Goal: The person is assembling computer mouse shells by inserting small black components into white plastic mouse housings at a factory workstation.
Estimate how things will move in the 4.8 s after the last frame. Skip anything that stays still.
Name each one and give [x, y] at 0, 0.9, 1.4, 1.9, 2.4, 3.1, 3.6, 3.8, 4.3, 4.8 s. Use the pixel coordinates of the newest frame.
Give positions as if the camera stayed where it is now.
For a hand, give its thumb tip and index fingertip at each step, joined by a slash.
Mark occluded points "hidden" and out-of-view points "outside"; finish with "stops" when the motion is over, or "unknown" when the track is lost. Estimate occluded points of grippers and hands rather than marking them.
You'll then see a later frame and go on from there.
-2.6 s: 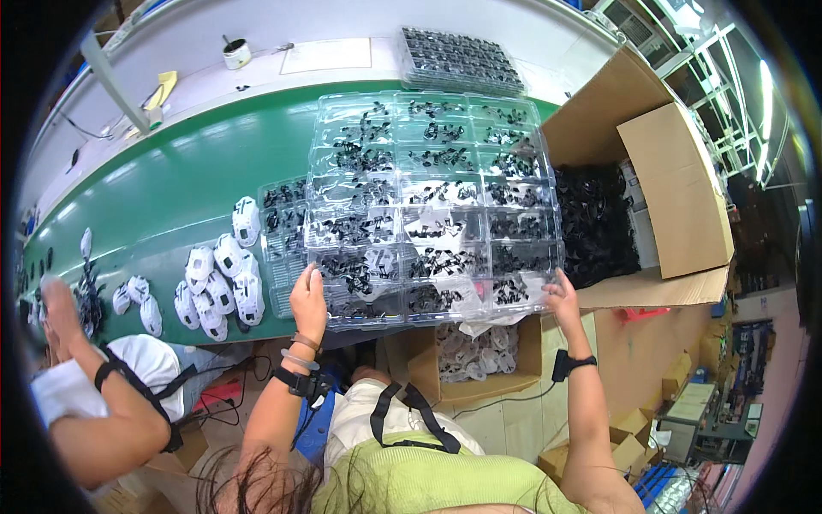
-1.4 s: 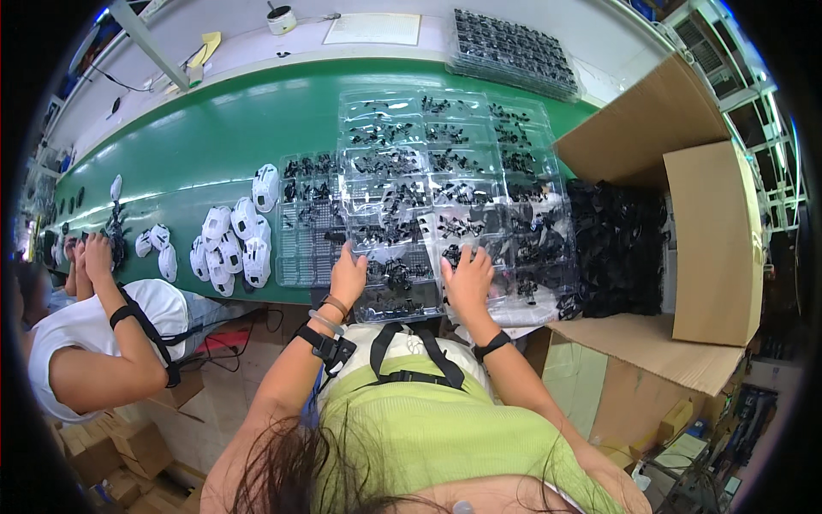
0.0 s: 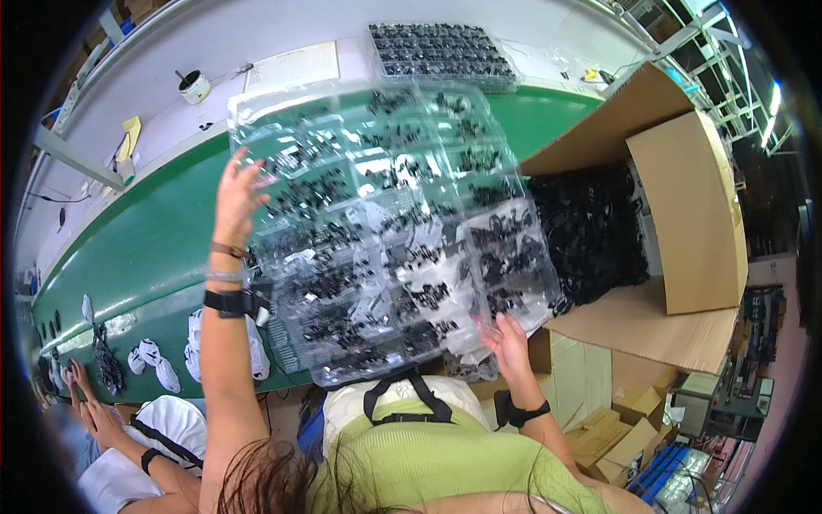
clear plastic compartment tray of black parts: [392, 225] [266, 155] [269, 150] [260, 163] [259, 165] [256, 164] [253, 178] [246, 179] [249, 191] [245, 198]
left hand: [255, 166]/[247, 150] [133, 148]/[133, 133] [133, 168]/[134, 155] [136, 179]/[140, 172] [134, 186]/[139, 180] [142, 182]/[142, 172] [140, 186]/[139, 175] [132, 195]/[132, 184] [131, 205]/[130, 197] [126, 222]/[125, 215]
right hand: [500, 315]/[495, 313] [372, 233]/[391, 219] [375, 235]/[394, 202] [474, 225]/[482, 204] [485, 212]/[493, 198] [393, 191]/[398, 183] [388, 226]/[384, 211] [394, 180]/[408, 151] [386, 174]/[390, 165] [364, 230]/[366, 210]

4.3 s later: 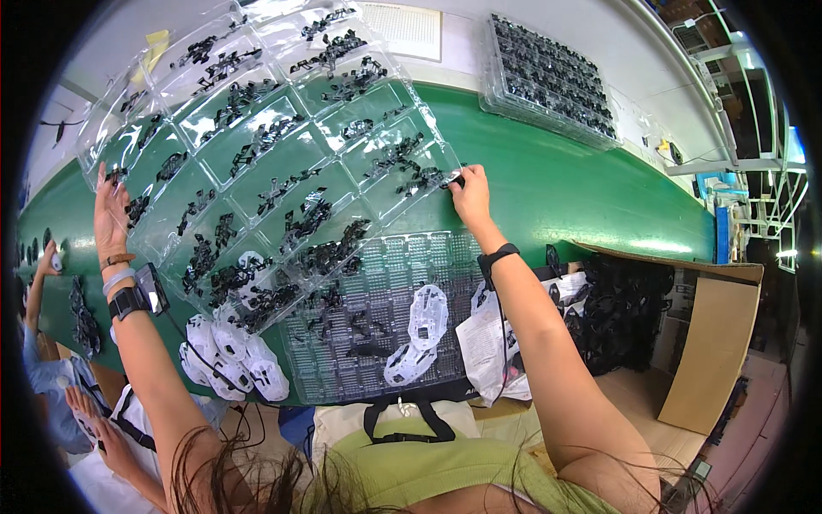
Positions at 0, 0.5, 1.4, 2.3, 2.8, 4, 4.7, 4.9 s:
clear plastic compartment tray of black parts: [270, 161] [261, 161] [264, 167] [278, 158] [287, 156] [301, 168] [296, 150] [297, 147]
left hand: [107, 181]/[108, 162] [103, 196]/[103, 179] [111, 184]/[109, 168] [110, 177]/[108, 157] [113, 168]/[112, 148] [124, 148]/[121, 130] stops
right hand: [450, 183]/[457, 174] [420, 269]/[426, 241] [388, 191]/[391, 169] [406, 238]/[412, 215] [545, 255]/[557, 241] [376, 190]/[389, 180] [336, 241]/[376, 205] [323, 246]/[364, 205]

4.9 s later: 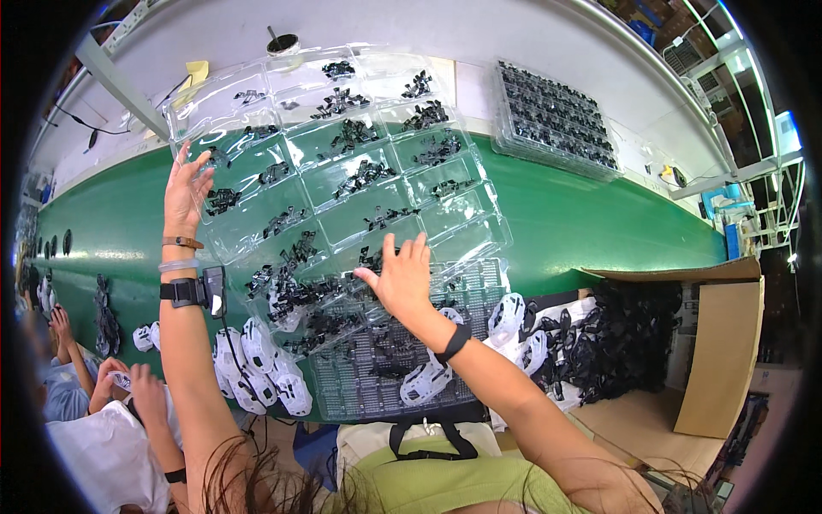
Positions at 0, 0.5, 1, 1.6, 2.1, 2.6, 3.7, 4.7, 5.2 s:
clear plastic compartment tray of black parts: [340, 186] [353, 188] [359, 179] [354, 164] [331, 142] [338, 169] [500, 163] [518, 145] [518, 145]
left hand: [196, 160]/[191, 143] [199, 155]/[196, 138] [201, 123]/[199, 104] [206, 112]/[204, 97] [180, 145]/[183, 135] [183, 166]/[189, 162] [360, 140]/[346, 133] [339, 282]/[343, 253] [357, 437]/[353, 434]
right hand: [360, 269]/[395, 237] [354, 298]/[356, 281] [385, 273]/[407, 255] [373, 280]/[385, 256] [402, 316]/[407, 303] [443, 229]/[452, 229] [570, 226]/[572, 218] [559, 211]/[544, 219] [379, 244]/[376, 231]

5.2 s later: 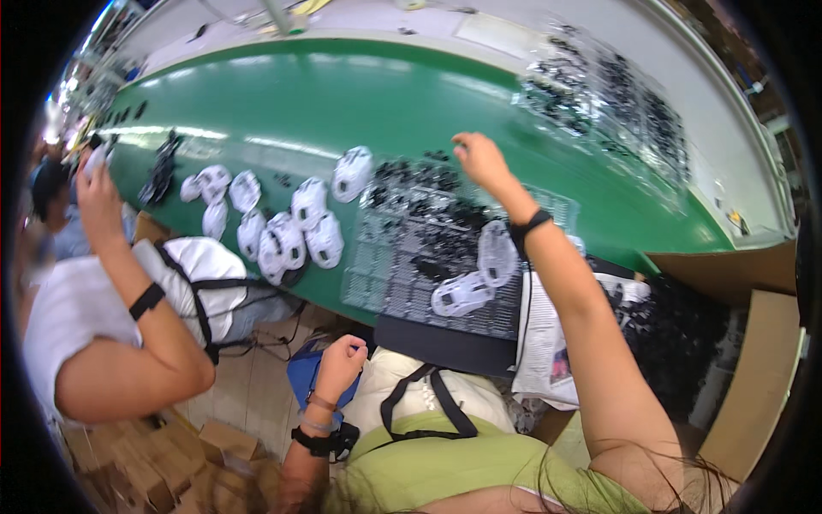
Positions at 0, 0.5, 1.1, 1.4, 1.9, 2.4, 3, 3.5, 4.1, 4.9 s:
blue plastic stool: [312, 375] [323, 390] [349, 408] [358, 432] [345, 446] [338, 420] [349, 436] [378, 403] hidden hidden
white mouse shell with black inserts: hidden hidden hidden hidden [291, 345] [320, 319] [226, 398] [262, 422] [279, 466] [355, 460]
left hand: [361, 348]/[358, 345] [336, 359]/[325, 347] [371, 393]/[368, 379] [401, 420]/[398, 412] [325, 439]/[325, 439] [345, 453]/[343, 449] [360, 445]/[359, 442] [373, 420]/[374, 418] [311, 411]/[313, 409] [303, 420]/[301, 415]
right hand: [455, 151]/[455, 142] [443, 145]/[447, 141] [436, 169]/[437, 167] [381, 307]/[370, 297] [316, 357]/[317, 342] [305, 304]/[318, 296] [236, 378]/[240, 386] [280, 409]/[289, 411] [302, 462]/[302, 459] [375, 462]/[365, 459]

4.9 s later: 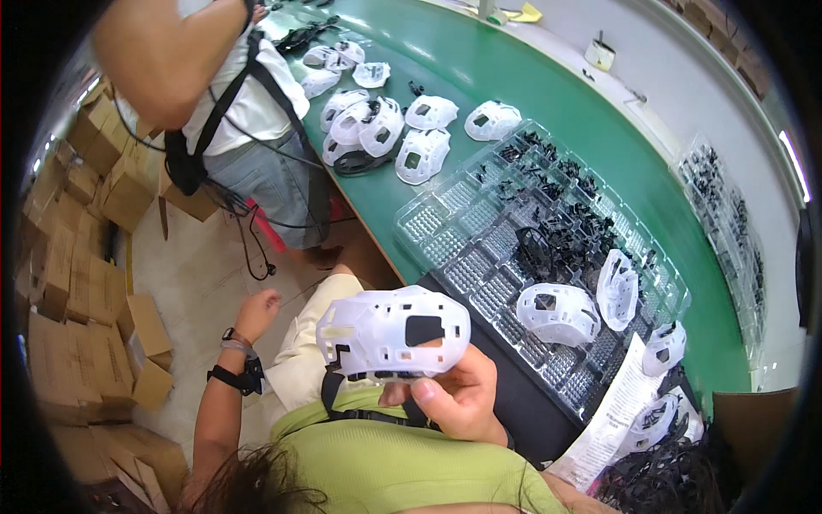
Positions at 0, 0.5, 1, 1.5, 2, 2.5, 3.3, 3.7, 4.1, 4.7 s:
white mouse shell with black inserts: [393, 334] [522, 234] [686, 310] [716, 461] outside hidden [441, 133] [466, 148] [437, 139] [443, 142]
white mouse shell: [557, 314] [557, 314] [557, 314] [557, 314] [557, 314] [557, 314] [557, 314] [557, 314] [557, 314] [487, 356]
left hand: [274, 303]/[277, 297] [302, 294]/[303, 293] outside/[255, 2] [331, 3]/outside [484, 69]/[502, 75] [338, 346]/[365, 333] [429, 142]/[449, 137] [443, 136]/[473, 145] [425, 148]/[433, 134] [475, 214]/[484, 191]
right hand: [413, 381]/[400, 359] [549, 314]/[524, 312] [680, 378]/[666, 382] [722, 483]/[714, 467] unknown

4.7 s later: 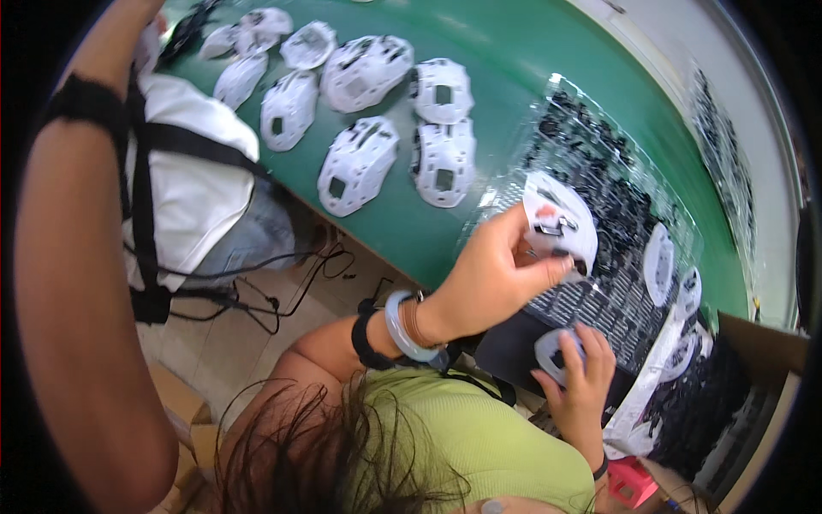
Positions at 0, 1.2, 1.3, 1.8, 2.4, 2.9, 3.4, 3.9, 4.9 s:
white mouse shell with black inserts: [560, 225] [630, 192] [617, 176] [627, 192] [638, 221] [638, 236] [642, 257] [635, 252] [475, 98]
white mouse shell: [561, 356] [593, 383] stops
white mouse shell: [659, 263] [666, 256] [663, 263] [667, 317] stops
small black plastic component: hidden hidden hidden hidden [658, 262] [669, 270] [639, 277] [631, 277] hidden
left hand: [568, 268]/[566, 226] [624, 202]/[625, 181] [611, 185]/[612, 165] [618, 197]/[619, 177] [638, 258]/[638, 233] [635, 272]/[638, 246] [632, 268]/[633, 258] [629, 270]/[638, 251] [458, 72]/[469, 68]
right hand: [542, 378]/[566, 338] [642, 295]/[655, 279] [646, 304]/[657, 293] [602, 293]/[610, 276] [664, 272]/[663, 266] [675, 287]/[687, 264] [648, 292]/[685, 237] [619, 286]/[652, 242] [573, 409]/[599, 377]

